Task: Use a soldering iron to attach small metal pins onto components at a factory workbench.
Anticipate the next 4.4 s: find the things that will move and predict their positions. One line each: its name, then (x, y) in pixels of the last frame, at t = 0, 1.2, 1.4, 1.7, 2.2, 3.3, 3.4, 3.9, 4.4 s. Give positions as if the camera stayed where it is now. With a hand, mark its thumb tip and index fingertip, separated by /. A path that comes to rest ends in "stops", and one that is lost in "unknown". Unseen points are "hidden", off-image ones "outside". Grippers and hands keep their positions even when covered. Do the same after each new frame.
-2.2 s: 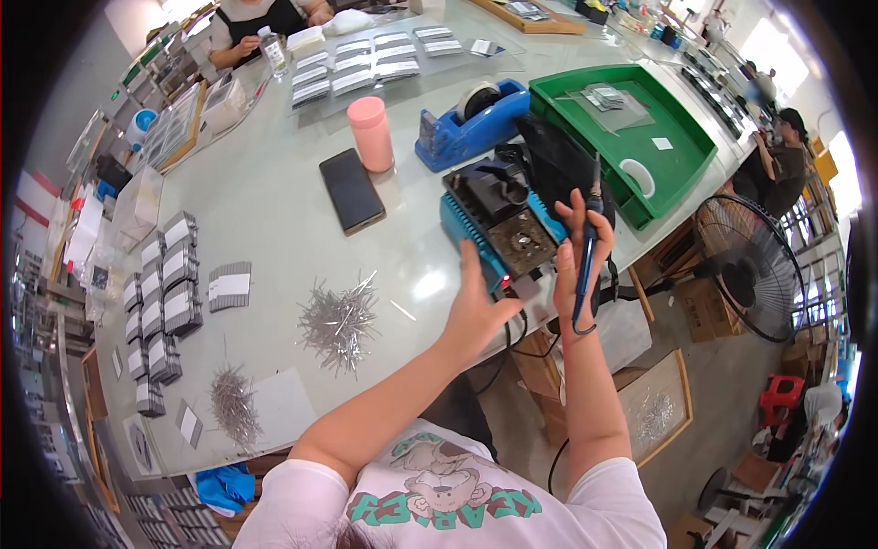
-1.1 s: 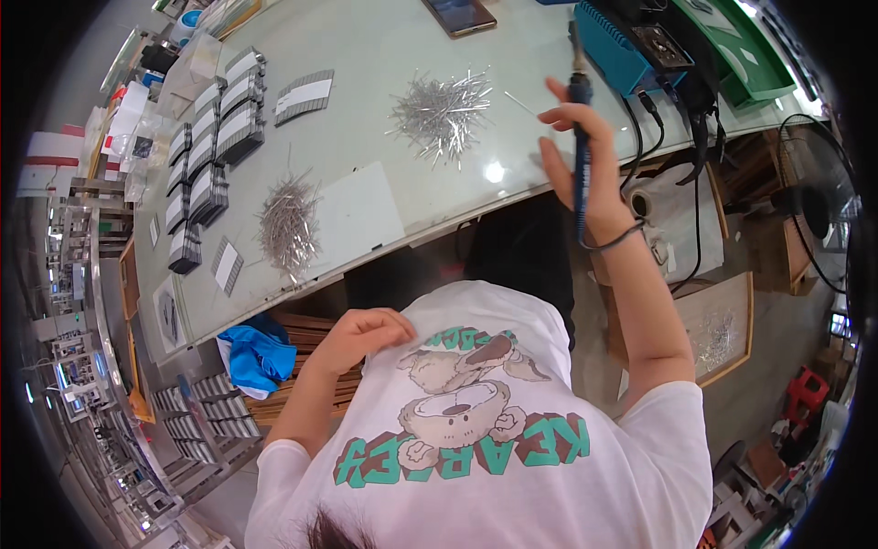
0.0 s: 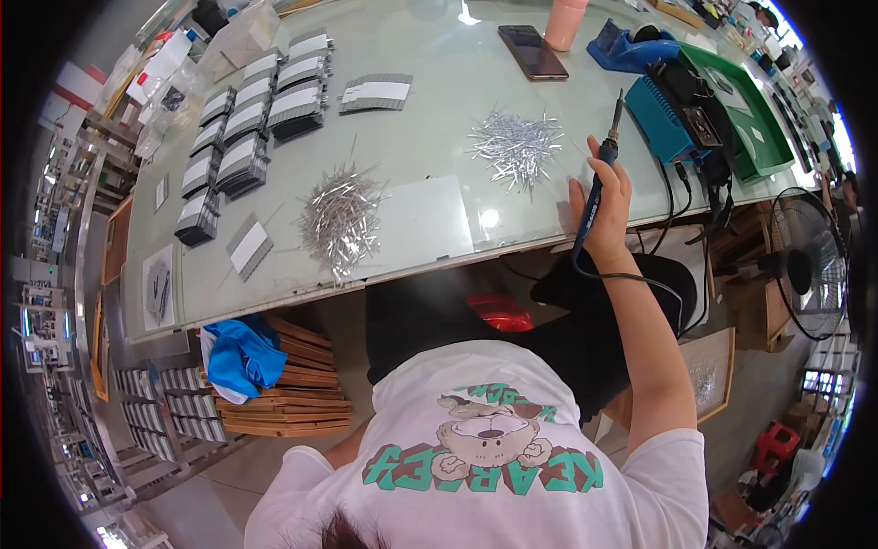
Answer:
blue soldering iron: (604, 165) (562, 146) (569, 135) (570, 148) (595, 136) (612, 137) (616, 144) (645, 149) (652, 150)
pile of bright silver pins: (517, 147) (517, 147) (517, 147) (517, 147) (517, 147) (530, 144) (528, 148) (543, 139) (582, 148)
left hand: (363, 397)/(365, 397) (368, 323)/(369, 322) (360, 300)/(366, 298) (341, 282)/(326, 274) (392, 242)/(391, 245) (530, 180)/(514, 132) (539, 184)/(522, 128) (591, 178)/(579, 136) (569, 152)/(550, 105)
right hand: (577, 180)/(592, 156) (546, 177)/(559, 153) (556, 166)/(569, 147) (552, 167)/(565, 142) (579, 159)/(582, 133) (587, 151)/(599, 131) (593, 162)/(606, 146) (618, 166)/(632, 152) (627, 171)/(642, 157)

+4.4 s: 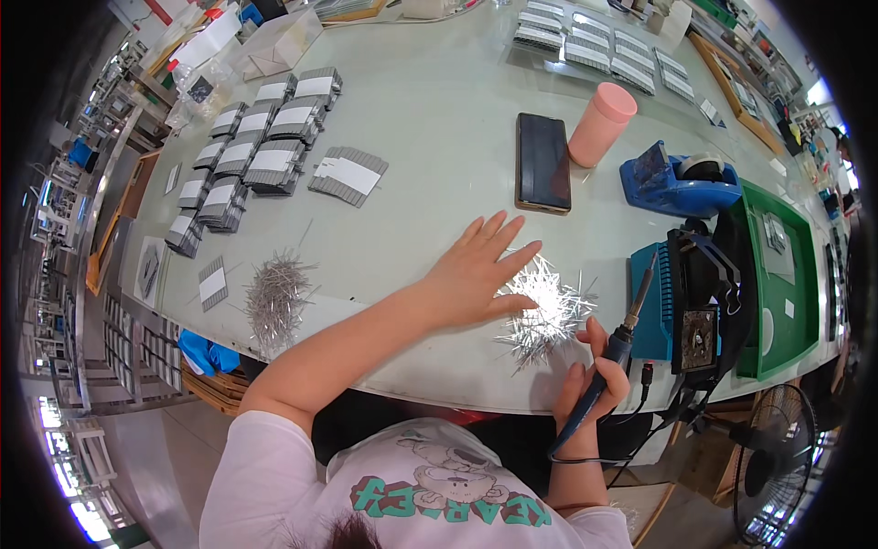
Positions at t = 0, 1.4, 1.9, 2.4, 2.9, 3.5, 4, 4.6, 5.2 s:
blue soldering iron: (615, 353) (617, 350) (622, 342) (622, 340) (617, 337) (624, 335) (623, 324) (624, 322) (625, 316)
black smartphone: (543, 162) (554, 159) (570, 162) (566, 168) stops
thin stack of grey-and-white components: (347, 174) (347, 174) (347, 174) (347, 174) (389, 209) (445, 257) (428, 266) stops
left hand: (527, 306)/(534, 240) (594, 181)/(577, 133) (612, 187)/(591, 133) (393, 139)/(398, 127) unknown
right hand: (569, 365)/(595, 357) (568, 366)/(597, 358) (583, 357)/(609, 346) (587, 351)/(606, 342) (585, 347)/(601, 340) (589, 349)/(611, 338) (595, 340)/(607, 329) (593, 333)/(606, 323) (596, 333)/(607, 321)

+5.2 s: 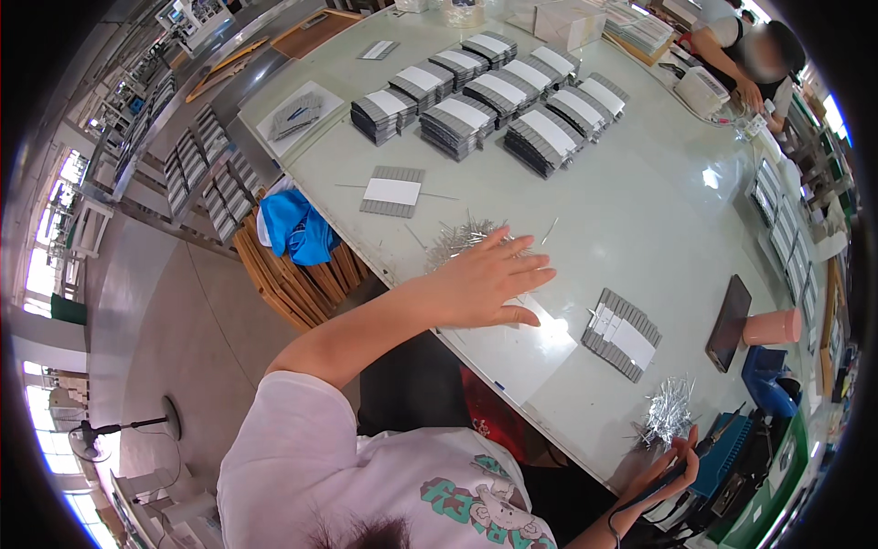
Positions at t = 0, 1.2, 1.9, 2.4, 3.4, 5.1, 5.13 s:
grey component with white band: (392, 191) (400, 192) (378, 208) (379, 226) (363, 224) (397, 189) (417, 186)
left hand: (533, 321)/(548, 265) (402, 214)/(401, 169) (376, 227)/(371, 186) (383, 263)/(371, 207) (371, 249)/(351, 203) (369, 206)/(421, 141) (392, 205)/(450, 143)

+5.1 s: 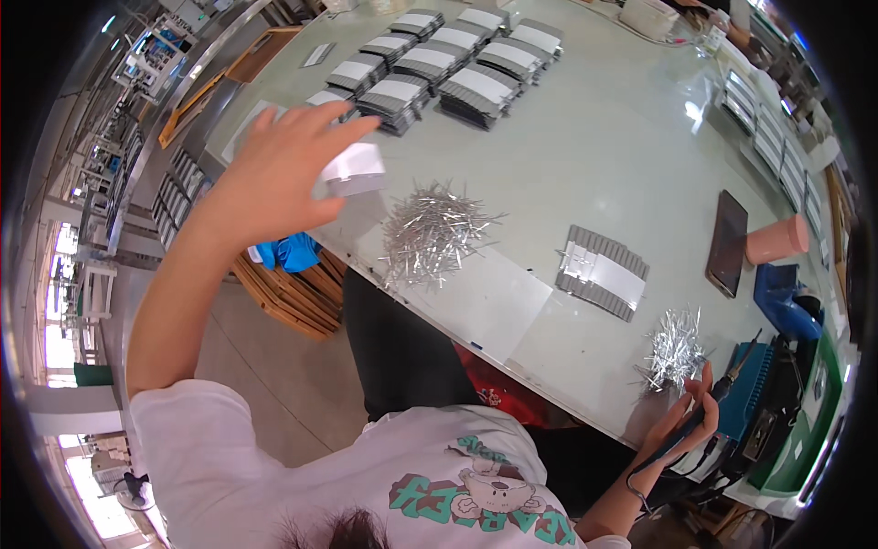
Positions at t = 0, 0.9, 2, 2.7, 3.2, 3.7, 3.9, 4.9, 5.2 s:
blue soldering iron: (716, 393) (713, 397) (705, 399) (652, 399) (632, 390) (665, 405) (629, 379) (660, 422) (638, 431)
grey component with white band: (350, 167) (515, 182) stops
grey component with white band: hidden hidden hidden (617, 279) (557, 351) (559, 347) stops
left hand: (331, 191)/(370, 120) (479, 194)/(532, 158) (586, 307)/(611, 258) (604, 307)/(645, 263) (529, 379)/(582, 336) (533, 372)/(583, 334) stops
right hand: (691, 395)/(707, 391) (686, 399)/(702, 396) (678, 393)/(691, 394) (617, 411)/(634, 395) (580, 405)/(620, 389) (617, 449)/(649, 414) (578, 404)/(612, 375) (633, 497)/(660, 430) (629, 472)/(647, 433)

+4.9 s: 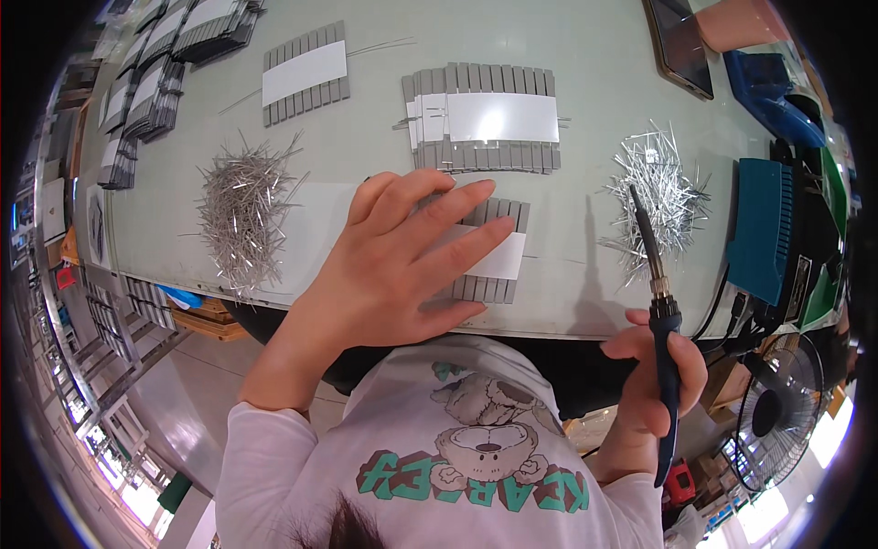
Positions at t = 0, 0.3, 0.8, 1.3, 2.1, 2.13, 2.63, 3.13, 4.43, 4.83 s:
blue soldering iron: (665, 323) (633, 355) (609, 350) (609, 346) (622, 331) (623, 330) (632, 330) (630, 325) (628, 325) (623, 329)
right hand: (648, 446)/(668, 335) (630, 431)/(649, 350) (625, 397)/(625, 343) (631, 393)/(626, 341) (658, 363)/(643, 319) (661, 361)/(644, 317) (670, 362)/(652, 315) (662, 351)/(648, 311) (659, 354)/(645, 315) (649, 357)/(643, 322)

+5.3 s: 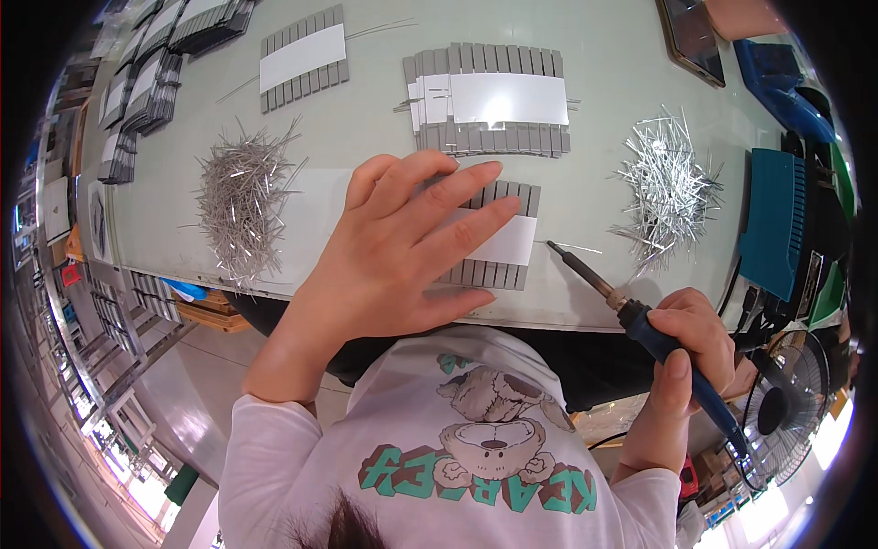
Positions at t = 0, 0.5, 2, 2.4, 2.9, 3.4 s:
blue soldering iron: (639, 323) (733, 313) (603, 329) (531, 306) (520, 306) (514, 306)
left hand: (468, 287)/(502, 205) (454, 281)/(468, 209) (416, 280)/(394, 222) (423, 281)/(399, 224) stops
right hand: (673, 354)/(660, 313) (767, 369)/(747, 290) (602, 384)/(632, 291) (524, 330)/(550, 271) (520, 326)/(540, 275) (515, 322)/(531, 275)

